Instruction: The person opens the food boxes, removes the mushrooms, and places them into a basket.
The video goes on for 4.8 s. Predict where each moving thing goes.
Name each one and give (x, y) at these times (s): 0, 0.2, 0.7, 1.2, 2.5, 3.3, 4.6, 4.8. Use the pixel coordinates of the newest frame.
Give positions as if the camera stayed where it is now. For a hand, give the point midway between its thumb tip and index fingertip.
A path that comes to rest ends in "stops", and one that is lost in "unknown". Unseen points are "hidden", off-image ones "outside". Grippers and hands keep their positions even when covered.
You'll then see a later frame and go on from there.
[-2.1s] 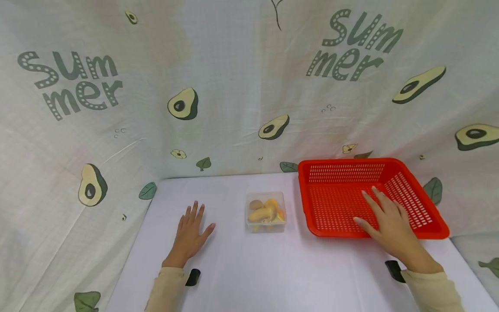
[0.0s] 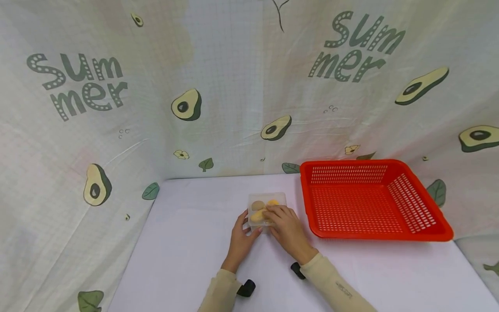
right hand: (267, 223) (265, 223) (265, 224) (264, 224) (269, 200) (272, 189) (269, 200) (271, 205)

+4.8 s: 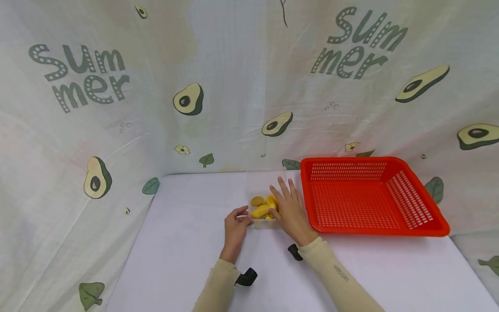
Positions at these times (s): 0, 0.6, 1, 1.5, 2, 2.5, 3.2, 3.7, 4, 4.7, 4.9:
tan thick-stemmed mushroom: (263, 210) (264, 210) (266, 209) (274, 207) (300, 201) (331, 198) stops
right hand: (271, 201) (272, 209) (271, 205) (279, 199) (307, 194) (342, 188) (364, 185) (325, 196) (298, 205) (276, 217) (276, 217)

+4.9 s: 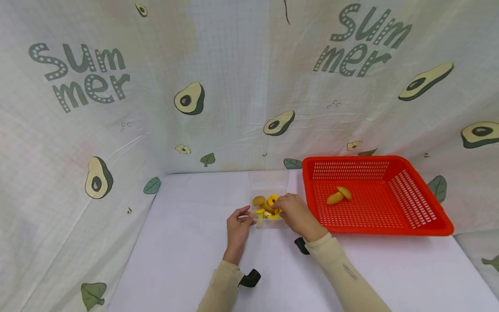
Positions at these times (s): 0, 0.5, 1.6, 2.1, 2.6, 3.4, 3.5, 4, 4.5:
small yellow chanterelle mushroom: (279, 214) (278, 213) (278, 210) (289, 201) (313, 198) (334, 217) stops
right hand: (278, 216) (280, 215) (279, 206) (290, 201) (315, 198) (345, 195) (334, 198) (288, 210) (264, 215)

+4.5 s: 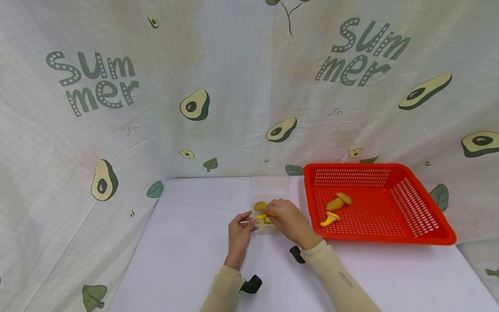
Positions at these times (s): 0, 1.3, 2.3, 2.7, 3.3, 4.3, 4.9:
curved yellow chanterelle mushroom: (262, 218) (262, 218) (279, 212) (306, 209) (355, 209) (365, 199) (365, 199)
right hand: (266, 219) (261, 218) (282, 207) (313, 206) (365, 206) (328, 206) (286, 212)

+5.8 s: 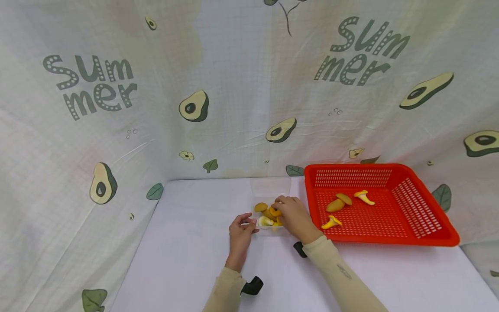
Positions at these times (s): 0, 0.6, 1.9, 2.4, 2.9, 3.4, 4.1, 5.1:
yellow mushroom with white gills: (275, 210) (277, 209) (335, 206) (342, 228) stops
right hand: (276, 216) (277, 213) (339, 214) (359, 215) (353, 215) (315, 215) (282, 218) (280, 222)

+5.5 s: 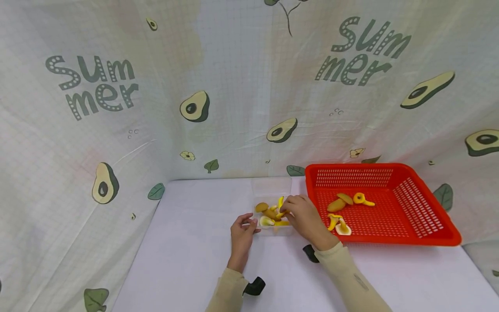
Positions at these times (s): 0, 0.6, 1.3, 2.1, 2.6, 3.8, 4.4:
yellow funnel-capped mushroom: (281, 207) (305, 207) (339, 210) (359, 229) stops
right hand: (284, 218) (309, 220) (346, 225) (369, 222) (319, 230) (273, 223) (269, 225)

